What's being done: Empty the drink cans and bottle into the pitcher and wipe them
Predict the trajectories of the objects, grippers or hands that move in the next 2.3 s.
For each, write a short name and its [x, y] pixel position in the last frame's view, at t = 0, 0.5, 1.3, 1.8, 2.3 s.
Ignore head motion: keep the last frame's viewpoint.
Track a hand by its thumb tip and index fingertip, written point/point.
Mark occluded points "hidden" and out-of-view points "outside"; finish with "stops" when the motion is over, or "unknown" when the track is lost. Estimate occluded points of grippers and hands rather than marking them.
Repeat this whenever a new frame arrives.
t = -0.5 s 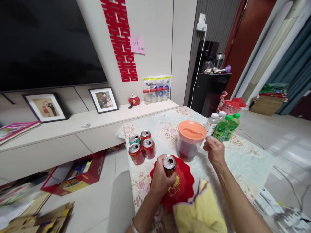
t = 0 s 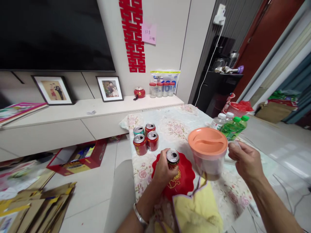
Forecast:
clear pitcher with orange lid: [208, 154] [207, 158] [203, 160] [201, 160] [199, 160]
right hand: [228, 144]/[234, 152] [220, 145]/[230, 152] [209, 147]/[220, 153] [204, 146]/[218, 152] [201, 146]/[214, 151]

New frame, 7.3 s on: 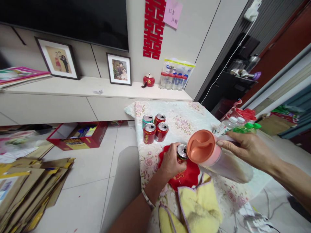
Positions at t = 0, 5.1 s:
right hand: [218, 143]/[231, 150] [217, 143]/[225, 148]

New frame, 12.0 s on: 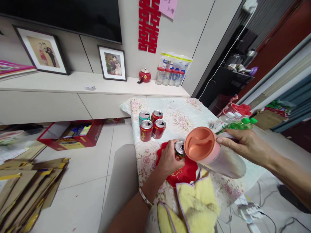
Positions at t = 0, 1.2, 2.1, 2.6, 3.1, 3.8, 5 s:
clear pitcher with orange lid: [213, 153] [209, 130] [212, 132] stops
yellow cloth: [196, 204] [196, 204] [196, 204] [199, 200] [203, 188] [196, 191] [193, 191]
right hand: [218, 140]/[227, 146] [233, 123]/[231, 134] [219, 169]/[224, 178] [211, 177]/[213, 184] [201, 150]/[193, 142] [190, 150]/[184, 150] [192, 154]/[188, 148]

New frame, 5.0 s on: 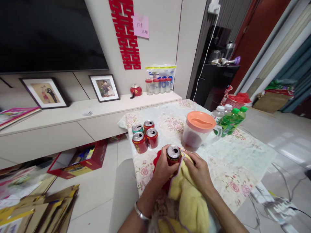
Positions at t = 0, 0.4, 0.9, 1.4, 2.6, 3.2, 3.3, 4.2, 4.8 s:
yellow cloth: [190, 196] [190, 196] [190, 199] [190, 195] [188, 201] [189, 198] [189, 199] [186, 202] [186, 209]
right hand: [185, 157]/[181, 151] [189, 158]/[186, 153] [182, 159]/[175, 156] [180, 151]/[172, 152] [182, 157]/[177, 152] [181, 152]/[177, 153] [184, 156]/[179, 154] [184, 158]/[180, 150] [182, 162]/[176, 162]

